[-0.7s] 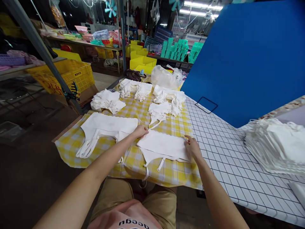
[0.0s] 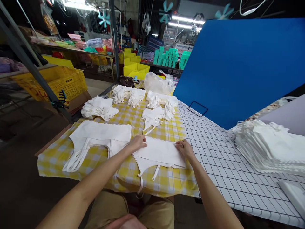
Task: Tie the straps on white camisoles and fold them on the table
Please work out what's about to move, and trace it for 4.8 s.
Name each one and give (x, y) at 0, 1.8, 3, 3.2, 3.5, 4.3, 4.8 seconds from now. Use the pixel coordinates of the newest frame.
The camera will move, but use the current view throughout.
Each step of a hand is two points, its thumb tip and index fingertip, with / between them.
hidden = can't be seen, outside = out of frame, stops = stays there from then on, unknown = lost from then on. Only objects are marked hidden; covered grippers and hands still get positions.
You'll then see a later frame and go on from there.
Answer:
white camisole: (160, 153) (198, 178) (159, 150) (159, 150) (160, 150) (157, 151) (158, 153)
left hand: (145, 145)/(145, 142) (124, 124)/(125, 119) (145, 130)/(144, 127) unknown
right hand: (177, 145)/(176, 145) (261, 158)/(276, 153) (182, 143)/(183, 139) (187, 149)/(187, 144) (182, 148)/(181, 142) (178, 201)/(176, 200) (195, 214)/(192, 220)

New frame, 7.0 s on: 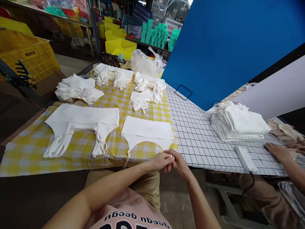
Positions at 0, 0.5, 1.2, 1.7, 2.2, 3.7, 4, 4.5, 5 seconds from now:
left hand: (176, 159)/(174, 167) (176, 160)/(177, 169) (173, 148)/(171, 151) (159, 139)/(160, 138) (158, 135)/(159, 137) (159, 135)/(160, 136) (158, 139)/(159, 138) (159, 142)/(160, 139) (159, 147)/(161, 137)
right hand: (167, 158)/(162, 155) (174, 148)/(172, 147) (176, 147)/(174, 146) (167, 141)/(166, 143) (163, 135)/(163, 137) (162, 135)/(161, 136) (166, 137)/(164, 138) (156, 150)/(157, 150) (171, 165)/(170, 166)

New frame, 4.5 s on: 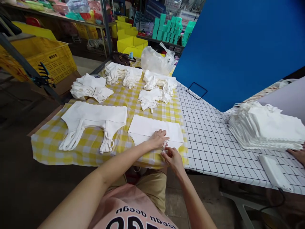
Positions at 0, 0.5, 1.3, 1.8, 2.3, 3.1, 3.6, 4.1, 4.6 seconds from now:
left hand: (167, 144)/(168, 140) (166, 148)/(169, 138) (139, 143)/(142, 132) (139, 143)/(142, 131) unknown
right hand: (162, 152)/(164, 151) (179, 169)/(177, 170) (124, 165)/(124, 169) (143, 176)/(146, 170) (134, 167)/(132, 172) (149, 203)/(142, 207) (172, 145)/(167, 146) (161, 132)/(160, 143) (150, 139)/(150, 142)

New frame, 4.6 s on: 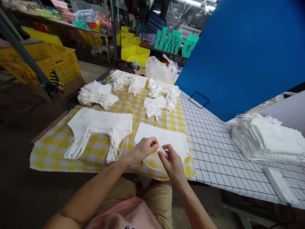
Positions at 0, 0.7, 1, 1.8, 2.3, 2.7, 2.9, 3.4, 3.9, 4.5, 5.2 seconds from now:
white camisole: (162, 140) (162, 140) (162, 139) (163, 140) (163, 140) (163, 140) (163, 140) (161, 140) (164, 137) (164, 147) (160, 155)
left hand: (158, 145)/(157, 149) (150, 143)/(151, 145) (151, 141)/(152, 142) (152, 140)/(151, 142) (146, 142)/(149, 143) (144, 142)/(149, 143) (145, 142)/(148, 142) (143, 126)/(141, 122) (144, 121)/(143, 121) (129, 142)/(140, 143) (127, 154)/(135, 155)
right hand: (160, 150)/(159, 153) (157, 142)/(156, 144) (156, 141)/(154, 143) (154, 138)/(152, 141) (154, 161)/(155, 157) (143, 184)/(146, 171) (145, 187)/(148, 174) (185, 136)/(186, 137) (186, 135)/(188, 136) (192, 163)/(190, 161) (192, 175)/(184, 172)

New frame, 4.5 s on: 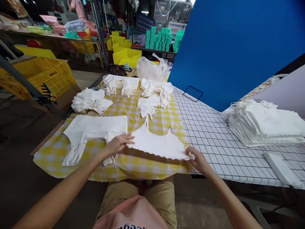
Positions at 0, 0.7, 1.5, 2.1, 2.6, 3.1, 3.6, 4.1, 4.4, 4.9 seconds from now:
white camisole: (159, 144) (156, 152) (155, 145) (157, 140) (158, 118) (146, 85) (94, 96) (84, 135) (100, 130) (106, 127)
left hand: (125, 143)/(135, 143) (124, 155)/(132, 156) (132, 130)/(133, 134) (133, 124)/(131, 129) (108, 93)/(106, 102) (71, 43)/(73, 62) outside/(2, 73) (32, 115)/(38, 121) (75, 117)/(71, 124) (81, 115)/(81, 118)
right hand: (188, 157)/(186, 155) (189, 168)/(182, 166) (180, 139)/(181, 144) (183, 132)/(183, 138) (202, 103)/(201, 108) (198, 49)/(197, 62) (148, 65)/(157, 83) (117, 115)/(125, 122) (123, 119)/(124, 123) (125, 117)/(127, 119)

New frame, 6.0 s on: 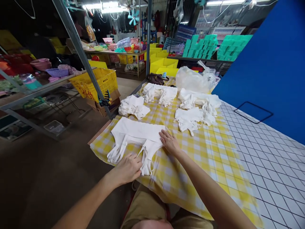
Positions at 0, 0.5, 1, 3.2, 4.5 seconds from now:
white camisole: (189, 118) (189, 118) hidden (199, 124) (194, 166)
left hand: (141, 170)/(138, 171) (144, 173)/(151, 169) (117, 156)/(116, 158) (190, 133)/(187, 125) (198, 171)/(191, 174)
right hand: (161, 138)/(159, 133) (161, 137)/(159, 133) (159, 135)/(158, 130) (245, 104)/(229, 108) (200, 175)/(193, 162)

